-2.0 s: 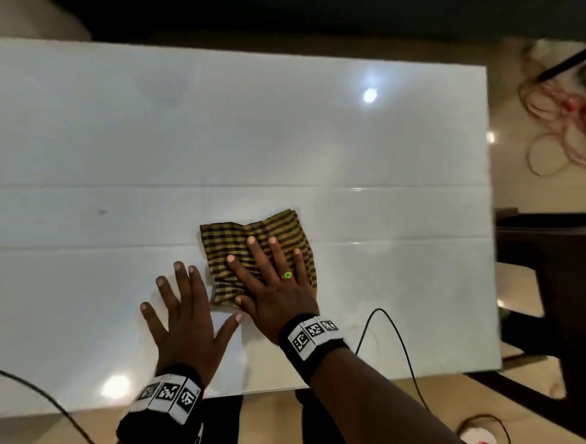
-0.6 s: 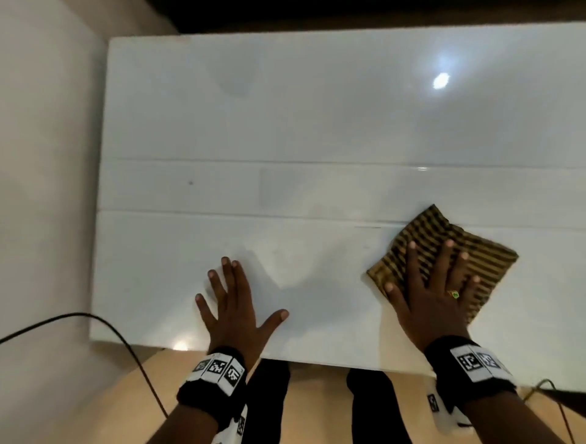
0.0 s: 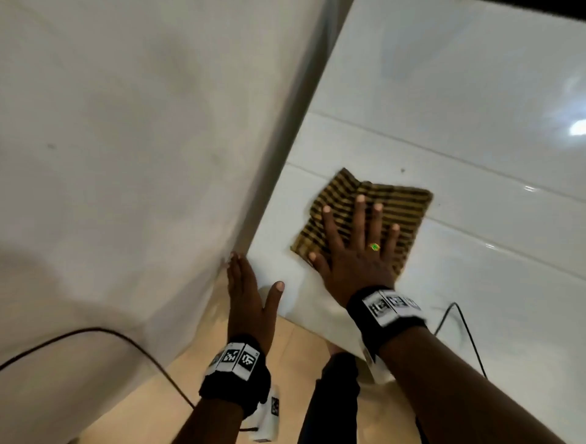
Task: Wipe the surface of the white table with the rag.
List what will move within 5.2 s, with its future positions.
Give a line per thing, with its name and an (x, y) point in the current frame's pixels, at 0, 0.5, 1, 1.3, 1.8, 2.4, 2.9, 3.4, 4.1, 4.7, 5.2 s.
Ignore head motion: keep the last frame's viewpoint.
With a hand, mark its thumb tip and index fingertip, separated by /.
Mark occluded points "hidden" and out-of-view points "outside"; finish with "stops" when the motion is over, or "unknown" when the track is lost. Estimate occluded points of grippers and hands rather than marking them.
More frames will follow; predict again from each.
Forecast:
yellow and black checked rag: (363, 229) (288, 261) (427, 328) (579, 394) outside outside outside outside outside outside outside
left hand: (278, 282)/(238, 253) (257, 279)/(225, 256) (425, 368)/(380, 314) outside/(518, 366) outside outside outside outside outside outside outside
right hand: (312, 251)/(331, 207) (259, 301)/(260, 264) (406, 365)/(403, 326) (546, 427)/(553, 383) outside outside outside outside outside outside outside

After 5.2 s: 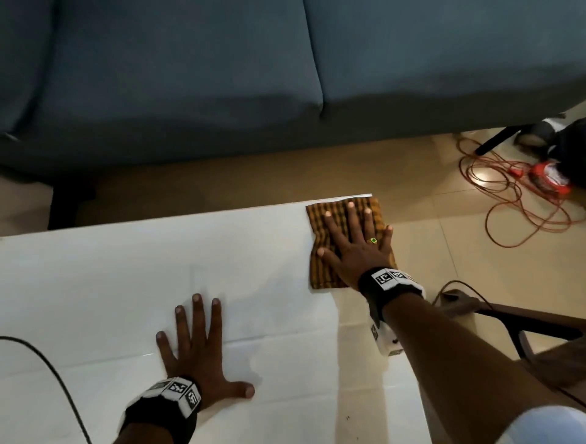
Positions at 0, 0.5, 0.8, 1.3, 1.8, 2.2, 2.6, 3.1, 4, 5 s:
yellow and black checked rag: (349, 244) (291, 241) (352, 226) (356, 225) (335, 229) (225, 245) (218, 240) (217, 239) (69, 260) outside
left hand: (262, 390)/(210, 300) (259, 393)/(206, 299) (258, 396)/(209, 299) (257, 396)/(210, 297) (248, 378)/(210, 299) (73, 379)/outside (59, 404)/outside (58, 407)/outside outside outside
right hand: (321, 247)/(329, 213) (257, 255)/(265, 215) (331, 231)/(344, 197) (327, 232)/(335, 199) (303, 234)/(313, 200) (185, 261)/(196, 221) (177, 246)/(200, 210) (175, 239)/(203, 206) (34, 273)/(50, 234) outside

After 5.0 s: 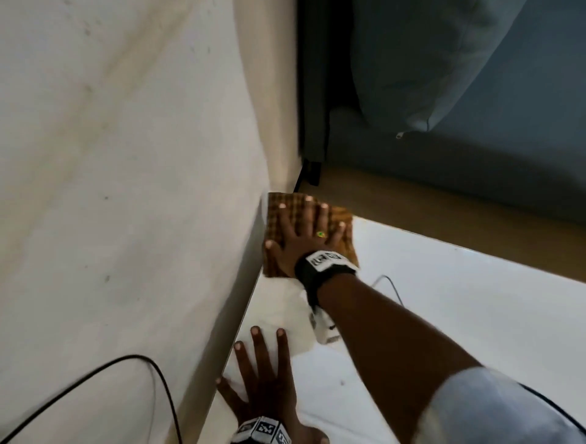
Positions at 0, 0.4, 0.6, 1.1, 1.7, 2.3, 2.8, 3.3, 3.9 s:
yellow and black checked rag: (309, 236) (343, 255) (293, 273) (300, 302) (393, 345) outside outside outside outside
left hand: (288, 356)/(281, 327) (338, 432)/(275, 330) (335, 433)/(272, 334) (339, 436)/(246, 365) (331, 427)/(308, 385) outside/(457, 417) outside/(469, 417) unknown
right hand: (270, 244)/(284, 207) (301, 263)/(318, 235) (253, 295)/(260, 252) (258, 327)/(267, 280) (353, 367)/(360, 320) (568, 436)/(579, 391) outside outside outside

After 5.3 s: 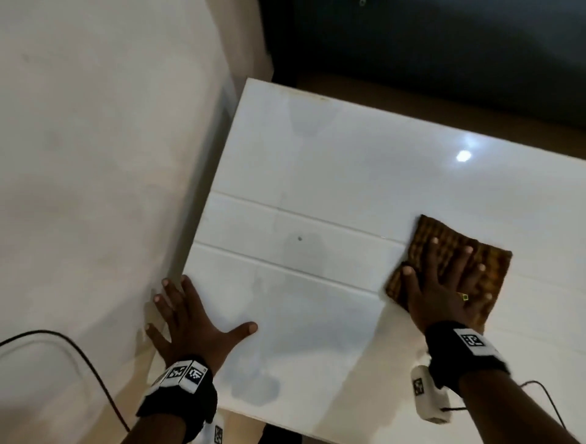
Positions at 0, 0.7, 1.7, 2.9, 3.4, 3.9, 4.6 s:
yellow and black checked rag: (449, 273) (334, 243) (301, 297) outside outside outside outside
left hand: (260, 322)/(180, 277) (257, 321)/(175, 278) (247, 343)/(193, 293) (388, 385)/(329, 316) (526, 428)/(443, 343) (525, 440)/(452, 342) (510, 434)/(450, 340)
right hand: (405, 269)/(435, 242) (287, 243)/(320, 211) (263, 308)/(281, 272) (551, 376)/(569, 345) outside outside (574, 441)/outside

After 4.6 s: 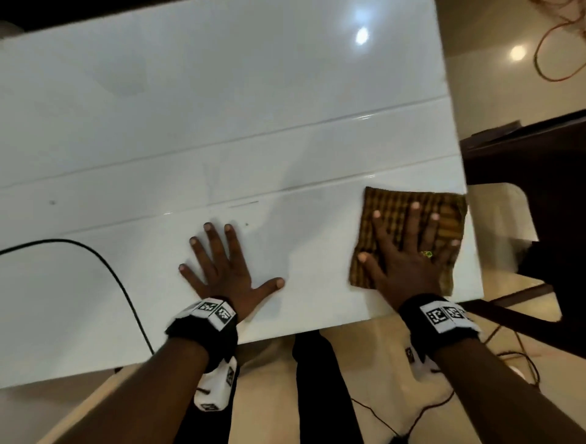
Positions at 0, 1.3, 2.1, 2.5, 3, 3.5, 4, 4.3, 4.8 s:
yellow and black checked rag: (408, 241) (105, 300) (124, 328) (169, 318) (279, 295) (401, 277) (459, 262) (388, 239) (255, 316)
left hand: (289, 277)/(226, 225) (22, 349)/outside (38, 353)/(10, 326) (116, 338)/(96, 304) (228, 300)/(208, 262) (317, 290)/(299, 244) (332, 293)/(305, 240) (271, 270)/(263, 229) (169, 303)/(169, 278)
right hand: (361, 255)/(378, 215) (79, 332)/(81, 288) (106, 356)/(103, 320) (150, 346)/(145, 312) (246, 320)/(248, 283) (358, 288)/(374, 252) (447, 270)/(470, 242) (347, 247)/(356, 211) (239, 347)/(209, 325)

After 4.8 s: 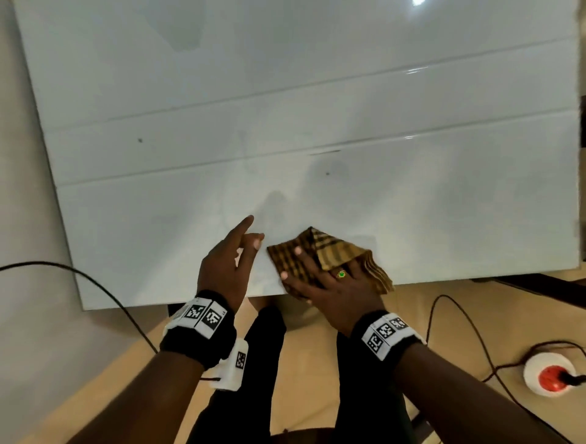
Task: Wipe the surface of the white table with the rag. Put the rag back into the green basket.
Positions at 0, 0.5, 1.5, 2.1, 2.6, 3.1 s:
yellow and black checked rag: (328, 265) (567, 277) hidden hidden hidden hidden
left hand: (255, 241)/(252, 218) (295, 263)/(299, 235) unknown
right hand: (309, 294)/(286, 268) (521, 308)/(542, 268) unknown

